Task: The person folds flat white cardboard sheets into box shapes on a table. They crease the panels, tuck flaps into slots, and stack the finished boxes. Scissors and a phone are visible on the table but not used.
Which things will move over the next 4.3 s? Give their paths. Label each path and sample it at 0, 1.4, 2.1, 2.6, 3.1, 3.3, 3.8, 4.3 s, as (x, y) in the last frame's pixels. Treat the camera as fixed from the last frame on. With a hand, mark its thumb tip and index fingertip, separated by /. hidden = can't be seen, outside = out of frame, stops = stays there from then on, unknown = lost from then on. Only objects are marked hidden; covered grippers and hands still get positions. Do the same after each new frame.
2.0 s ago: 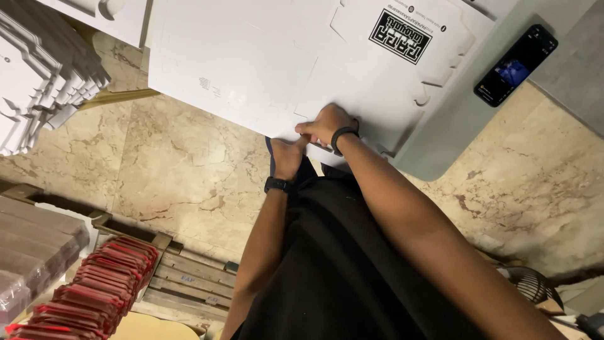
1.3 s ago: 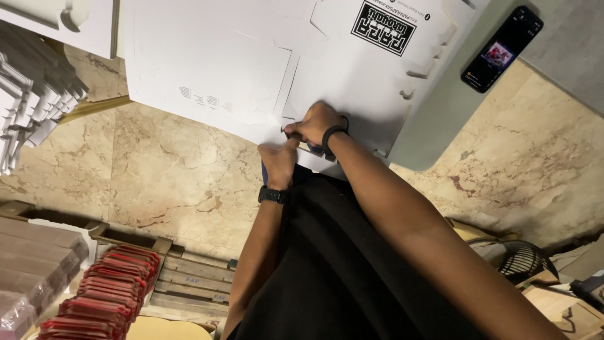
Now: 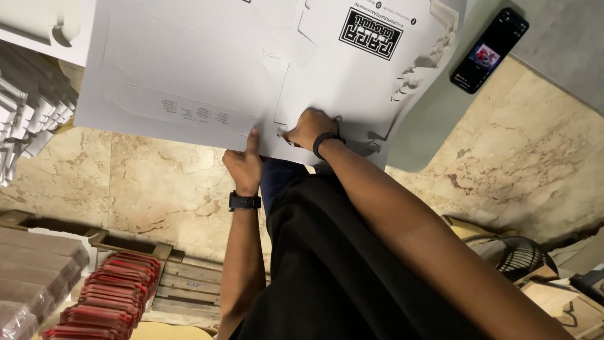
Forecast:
stack of white die-cut cardboard sheets with two black logos: (278, 57) (284, 44) (280, 43) (279, 37) (305, 29) (317, 68) (282, 48) (279, 41)
left hand: (254, 131)/(257, 151) (184, 75)/(186, 90) outside (169, 3)/(135, 32) (227, 112)/(204, 120) (228, 165)/(234, 135) outside outside
right hand: (278, 135)/(297, 136) (319, 71)/(316, 87) (307, 30)/(304, 60) (306, 27)/(307, 50) (311, 38)/(309, 55) (310, 40)/(318, 65) (300, 54)/(302, 76) (301, 55)/(301, 72)

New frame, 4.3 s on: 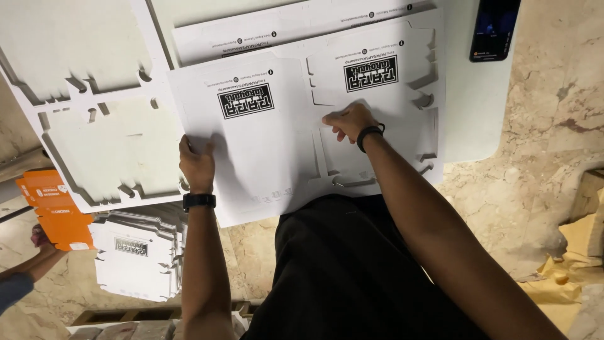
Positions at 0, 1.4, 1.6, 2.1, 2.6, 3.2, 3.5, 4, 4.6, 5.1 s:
stack of white die-cut cardboard sheets with two black logos: (307, 118) (308, 112) (311, 113) (307, 114) (309, 111) (315, 110) stops
left hand: (211, 141)/(186, 135) (207, 137)/(185, 136) (210, 134)/(191, 132) (196, 125)/(195, 135) (215, 165)/(203, 190) (210, 121)/(200, 124) (210, 122)/(202, 125) (202, 116)/(196, 121) (209, 118)/(188, 115) (212, 119)/(194, 117)
right hand: (326, 120)/(333, 131) (326, 109)/(336, 121) (326, 112)/(335, 124) (325, 108)/(335, 119) (328, 110)/(335, 118) (326, 109)/(333, 119) (328, 112)/(334, 122) (333, 115)/(339, 125) (333, 118)/(339, 126) (328, 110)/(335, 122)

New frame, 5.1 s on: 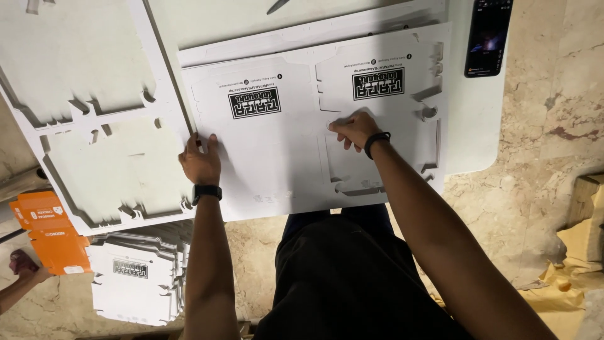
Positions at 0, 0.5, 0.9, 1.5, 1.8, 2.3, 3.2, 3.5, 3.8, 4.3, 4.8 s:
stack of white die-cut cardboard sheets with two black logos: (315, 125) (316, 125) (312, 127) (314, 132) (315, 122) (312, 118) (311, 111) (315, 106) (315, 122) (317, 114) (311, 109)
left hand: (214, 137)/(196, 136) (211, 137)/(195, 138) (210, 130)/(212, 148) (231, 150)/(224, 173) (213, 129)/(172, 116) (319, 71)/(304, 37) (315, 69)/(313, 58) (317, 64)/(310, 59) (326, 96)/(316, 91) (325, 85)/(314, 79) (308, 80)/(303, 77)
right hand: (330, 126)/(337, 138) (329, 123)/(335, 136) (329, 124)/(334, 135) (332, 126)/(337, 134) (337, 113)/(338, 131) (332, 98)/(339, 126) (331, 97)/(338, 123) (332, 95)/(337, 119) (334, 100)/(337, 121) (331, 114)/(340, 129) (328, 118)/(339, 128)

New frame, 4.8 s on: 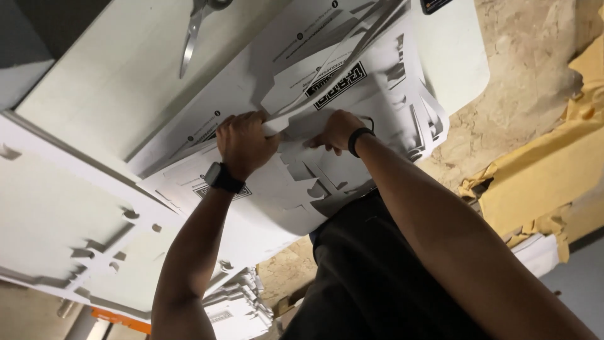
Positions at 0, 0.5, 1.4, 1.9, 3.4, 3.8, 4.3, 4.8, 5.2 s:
stack of white die-cut cardboard sheets with two black logos: (288, 151) (286, 163) (289, 159) (282, 171) (299, 163) (305, 162) (340, 176) (320, 153) (337, 173)
left hand: (270, 128)/(264, 128) (276, 147)/(275, 146) (270, 130)/(270, 131) (281, 154)/(272, 160) (304, 229)/(297, 237) (310, 220)/(303, 226) (315, 220)/(314, 213) (324, 208)/(323, 210) (329, 210)/(328, 213)
right hand: (309, 145)/(324, 150) (309, 142)/(322, 145) (306, 144)/(327, 155) (321, 141)/(330, 145) (400, 129)/(399, 122) (420, 130)/(416, 107) (469, 149)/(467, 130) (442, 88)/(438, 64) (484, 131)/(498, 122)

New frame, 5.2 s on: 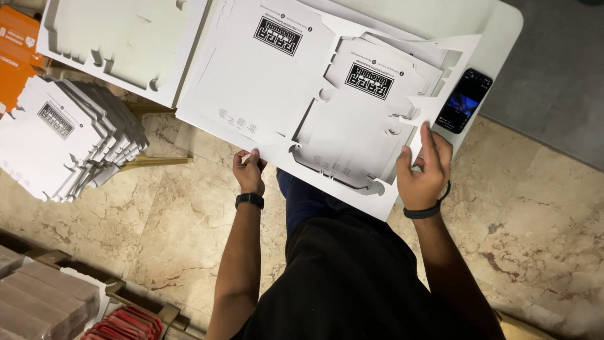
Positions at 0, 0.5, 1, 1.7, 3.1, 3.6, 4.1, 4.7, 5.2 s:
left hand: (254, 150)/(251, 152) (252, 151)/(247, 152) (244, 150)/(240, 152) (256, 154)/(252, 155) (243, 136)/(237, 133) (241, 134)/(236, 132) (241, 134)/(235, 134) (238, 136)/(226, 144) (243, 128)/(239, 130)
right hand: (411, 146)/(428, 125) (408, 144)/(422, 124) (395, 154)/(409, 133) (414, 134)/(429, 114) (412, 138)/(427, 116) (404, 144)/(420, 124) (399, 147)/(415, 127) (398, 148)/(410, 133) (325, 121)/(329, 128)

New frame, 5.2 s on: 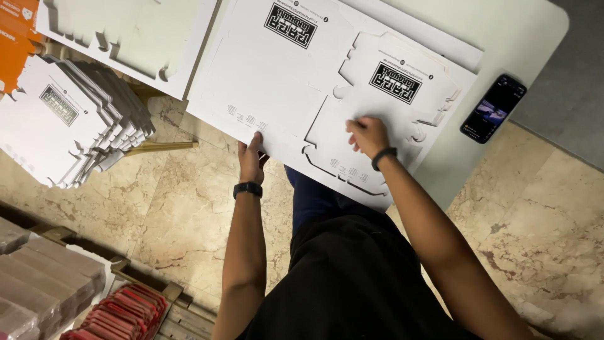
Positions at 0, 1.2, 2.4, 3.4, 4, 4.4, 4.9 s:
stack of white die-cut cardboard sheets with two black logos: (326, 92) (329, 74) (321, 69) (323, 68) (324, 72) (332, 64) (324, 71)
left hand: (258, 129)/(254, 130) (253, 133)/(263, 150) (235, 7)/(225, 24) (236, 10)/(224, 21) (237, 22)/(226, 28) outside/(242, 16) (234, 21)/(212, 24)
right hand: (345, 125)/(348, 132) (320, 95)/(326, 116) (324, 94)/(329, 116) (339, 78)/(332, 105) (338, 79)/(341, 101) (339, 83)/(344, 99) (339, 78)/(343, 94)

